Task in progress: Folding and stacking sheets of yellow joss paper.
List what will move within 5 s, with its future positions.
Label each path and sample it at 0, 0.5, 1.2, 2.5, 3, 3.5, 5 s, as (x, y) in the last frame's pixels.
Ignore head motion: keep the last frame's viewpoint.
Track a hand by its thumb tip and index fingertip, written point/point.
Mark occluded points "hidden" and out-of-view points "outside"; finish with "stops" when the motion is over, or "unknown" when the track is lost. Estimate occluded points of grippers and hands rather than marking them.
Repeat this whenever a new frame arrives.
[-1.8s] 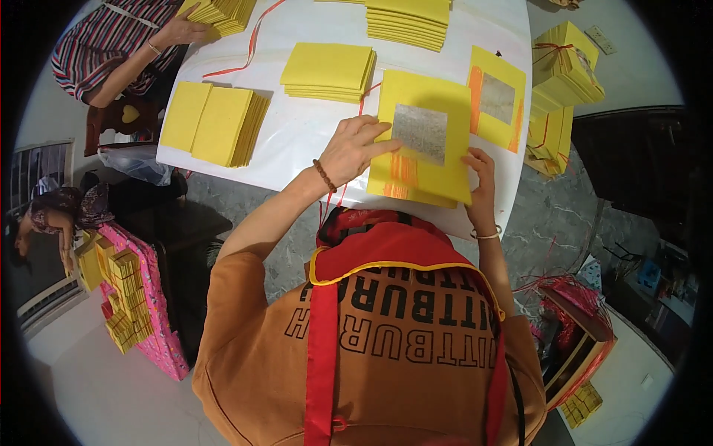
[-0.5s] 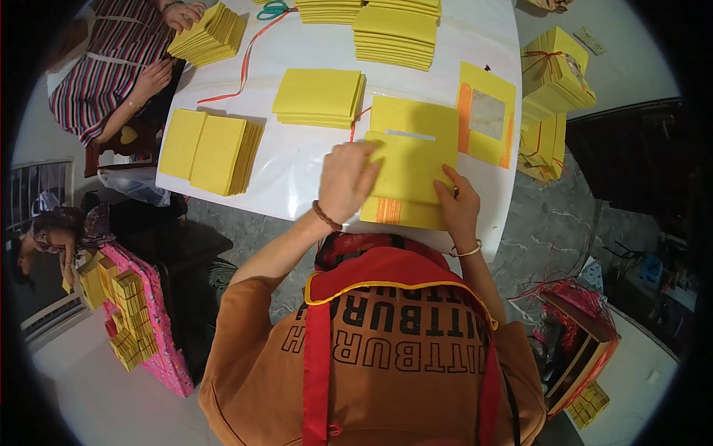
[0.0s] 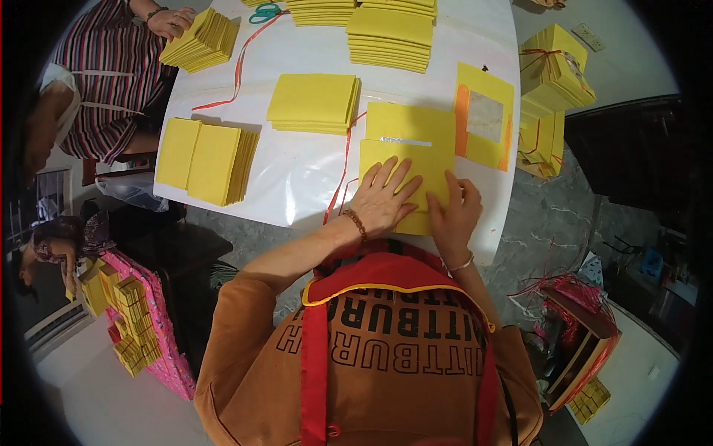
yellow joss paper with silver foil: (405, 176) (404, 176) (315, 97) stops
yellow joss paper with silver foil: hidden hidden (405, 166) (408, 163) (410, 167) (412, 165) (412, 197)
left hand: (410, 208)/(420, 178) (406, 206)/(420, 179) (306, 115)/(324, 95) (371, 176)/(368, 159) (375, 217)/(375, 191) (383, 212)/(383, 206) (363, 217)/(384, 208)
right hand: (433, 196)/(449, 173) (422, 219)/(428, 191) (466, 201)/(462, 190) (463, 186)/(450, 171) (441, 212)/(441, 197) (461, 196)/(443, 198) (440, 231)/(440, 215)

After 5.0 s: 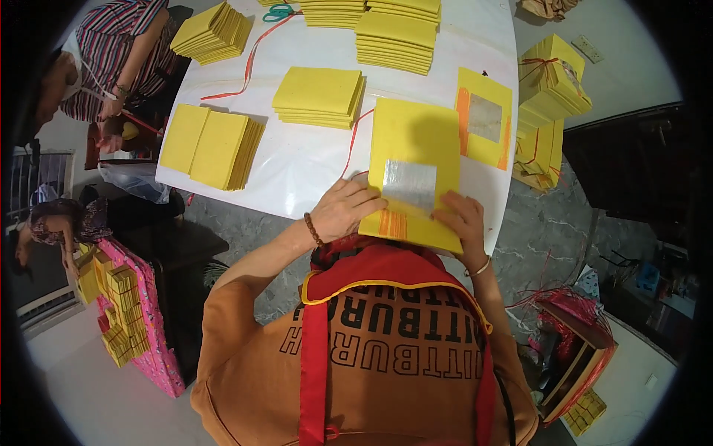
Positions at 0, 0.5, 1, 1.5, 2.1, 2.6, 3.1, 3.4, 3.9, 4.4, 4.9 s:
yellow joss paper with silver foil: (412, 190) (419, 171) (416, 166) (418, 166) (416, 169) (421, 171) (317, 91) (322, 92) (313, 89) stops
left hand: (363, 208)/(384, 199) (380, 167)/(368, 172) (380, 161)/(369, 170) (417, 181)/(416, 154) (413, 189)/(418, 160) (419, 183)/(429, 160) (307, 109)/(323, 87) (308, 116)/(326, 90) (331, 138)/(348, 104) (378, 197)/(373, 172) (381, 204)/(382, 199)
right hand: (438, 226)/(438, 209) (443, 188)/(456, 168) (442, 177)/(450, 162) (442, 178)/(451, 163) (404, 200)/(425, 167) (500, 178)/(490, 165) (483, 187)/(477, 179) (473, 187)/(469, 179) (472, 182)/(470, 172) (459, 192)/(464, 174) (448, 197)/(440, 198)

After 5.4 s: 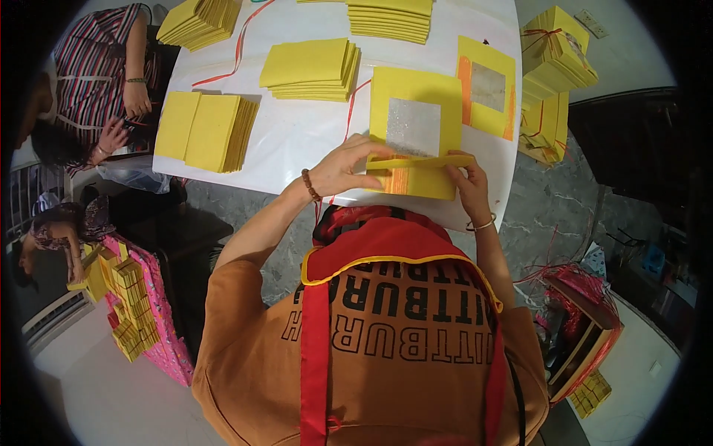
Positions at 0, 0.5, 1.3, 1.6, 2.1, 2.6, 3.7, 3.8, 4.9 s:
yellow joss paper with silver foil: (414, 134) (413, 160) (411, 139) (413, 139) (412, 139) (412, 135) (309, 62) stops
left hand: (381, 172)/(386, 156) (368, 181)/(382, 172) (374, 141)/(368, 134) (410, 151)/(417, 124) (421, 169)/(428, 137) (413, 158)/(422, 135) (306, 91)/(317, 62) (305, 90)/(317, 60) (389, 170)/(387, 166)
right hand: (446, 170)/(446, 156) (443, 192)/(443, 174) (438, 154)/(447, 136) (437, 153)/(447, 135) (420, 188)/(435, 156) (496, 157)/(490, 139) (465, 158)/(463, 149) (464, 158)/(462, 149) (447, 178)/(447, 159)

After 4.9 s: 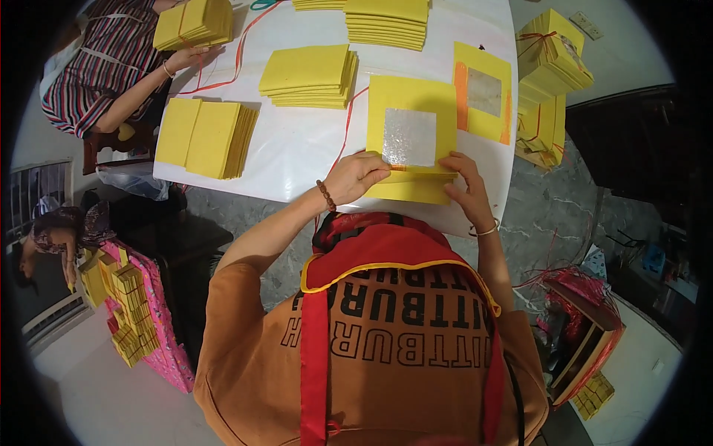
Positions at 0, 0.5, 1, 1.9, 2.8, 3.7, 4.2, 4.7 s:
left hand: (386, 176)/(384, 173) (383, 173)/(382, 172) (384, 189)/(404, 182) (382, 203)/(395, 190) (379, 204)/(391, 185) (374, 191)/(377, 189) (376, 191)/(375, 189) (383, 171)/(377, 159)
right hand: (444, 183)/(444, 165) (436, 197)/(439, 164) (439, 179)/(440, 166) (439, 176)/(440, 163) (441, 175)/(440, 164) (440, 175)/(441, 163) (440, 176)/(440, 164) (443, 180)/(443, 162)

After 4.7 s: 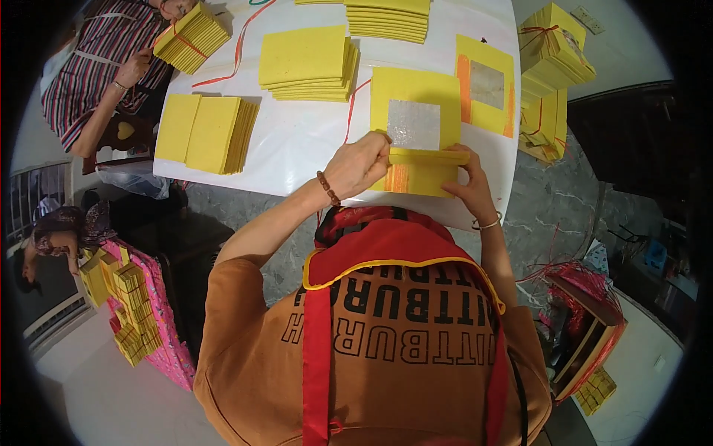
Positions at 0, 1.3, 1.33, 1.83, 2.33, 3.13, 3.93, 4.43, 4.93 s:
yellow joss paper with silver foil: (416, 125) (413, 141) (412, 141) (412, 140) (412, 142) (411, 141) (310, 61) (315, 60) hidden
left hand: (387, 163)/(381, 152) (376, 148)/(374, 131) (376, 147)/(373, 128) (377, 144)/(361, 117) (424, 165)/(427, 128) (388, 176)/(406, 152) (291, 78)/(309, 56) (298, 76)/(286, 54) (295, 68)/(295, 78)
right hand: (448, 173)/(448, 155) (440, 160)/(449, 138) (441, 160)/(449, 141) (443, 152)/(450, 137) (439, 156)/(449, 134) (403, 163)/(412, 131) (469, 115)/(461, 99) (332, 72)/(344, 52) (343, 78)/(368, 66)

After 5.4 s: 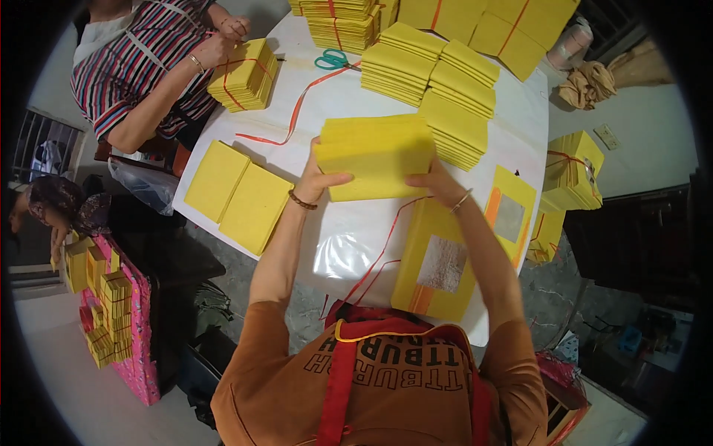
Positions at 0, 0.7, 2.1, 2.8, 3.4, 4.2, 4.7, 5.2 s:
stack of folded yellow joss paper: (375, 157) (408, 139) (436, 238) (430, 226) (377, 182) (355, 140) (369, 166) (354, 138)
left hand: (350, 178)/(340, 138) (361, 159)/(347, 115) (417, 214)/(397, 191) (405, 213)/(375, 178) (357, 205)/(343, 170) (339, 153)/(325, 135) (366, 209)/(344, 162) (355, 154)/(348, 138)
right hand: (405, 183)/(417, 136) (445, 152)/(425, 140) (450, 224)/(428, 208) (451, 226)/(431, 209) (403, 200)/(406, 157) (380, 155)/(381, 138) (381, 203)/(388, 137) (392, 156)/(411, 117)

